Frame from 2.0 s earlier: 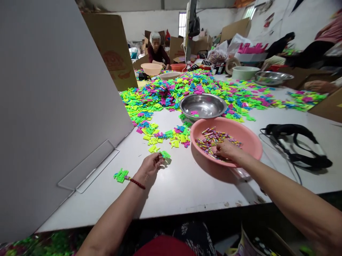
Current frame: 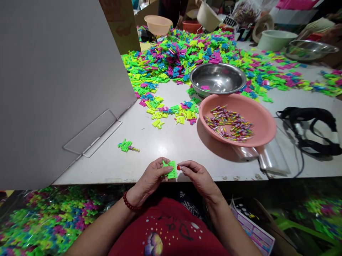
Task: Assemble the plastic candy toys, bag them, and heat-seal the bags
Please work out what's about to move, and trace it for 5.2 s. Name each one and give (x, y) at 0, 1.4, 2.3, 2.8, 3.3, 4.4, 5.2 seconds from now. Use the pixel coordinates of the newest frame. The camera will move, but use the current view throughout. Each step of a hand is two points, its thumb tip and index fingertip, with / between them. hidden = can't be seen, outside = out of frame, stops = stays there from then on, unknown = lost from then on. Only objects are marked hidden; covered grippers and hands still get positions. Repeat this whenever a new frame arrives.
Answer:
green plastic toy piece: (170, 169) hidden (135, 150) stops
yellow plastic toy piece: (180, 119) (180, 119) (171, 164) (169, 175) (169, 176) (170, 176) (169, 182)
striped candy stick: (181, 168) (146, 145) (146, 148) stops
striped candy stick: hidden hidden (192, 161) (181, 173) (180, 176) (183, 176) (179, 173)
left hand: (174, 168)/(170, 165) (142, 133)/(142, 134) (176, 166)/(173, 157) (173, 175)/(172, 167) (174, 174)/(171, 168) (177, 174)/(173, 171) (176, 175)/(172, 174)
right hand: (181, 168)/(178, 166) (229, 130)/(227, 131) (190, 163)/(186, 158) (181, 172)/(177, 171) (180, 177)/(179, 176) (178, 176)/(178, 177) (181, 171)/(177, 171)

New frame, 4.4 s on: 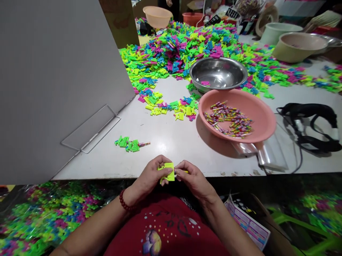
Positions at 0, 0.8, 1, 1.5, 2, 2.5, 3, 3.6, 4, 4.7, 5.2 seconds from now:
yellow plastic toy piece: (168, 172) (168, 178) (167, 179) (165, 180) (166, 181) (167, 181) (168, 182) (165, 181) (165, 181) (164, 179) (163, 169)
left hand: (175, 170)/(171, 166) (174, 170)/(170, 169) (174, 171)/(170, 170) (174, 175)/(169, 173) (173, 174)/(170, 173) (175, 175)/(171, 173) (176, 174)/(172, 173) (173, 174)/(169, 172) (173, 174)/(169, 173) (171, 174)/(168, 171) (167, 164)/(161, 161)
right hand: (176, 172)/(176, 172) (178, 166)/(175, 167) (177, 168)/(175, 168) (177, 170)/(174, 172) (177, 169)/(174, 171) (177, 168)/(174, 172) (177, 171)/(174, 172) (178, 174)/(175, 170) (176, 176)/(172, 172) (163, 191)/(167, 175) (165, 177)/(161, 165)

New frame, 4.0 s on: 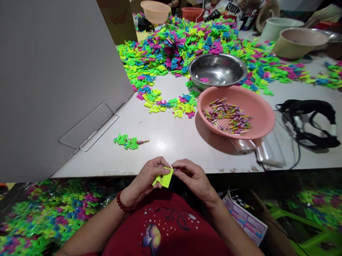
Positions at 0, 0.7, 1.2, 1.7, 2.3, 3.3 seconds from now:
yellow plastic toy piece: (164, 178) (163, 176) (162, 166) (160, 167) (161, 176) (162, 180)
left hand: (172, 171)/(168, 169) (170, 170)/(167, 168) (166, 161)/(160, 158) (168, 160)/(163, 158) (169, 167)/(166, 169) (170, 170)/(166, 171)
right hand: (175, 173)/(171, 168) (162, 187)/(166, 171) (164, 174)/(160, 162) (169, 165)/(167, 163) (172, 168)/(168, 166) (173, 167)/(167, 170)

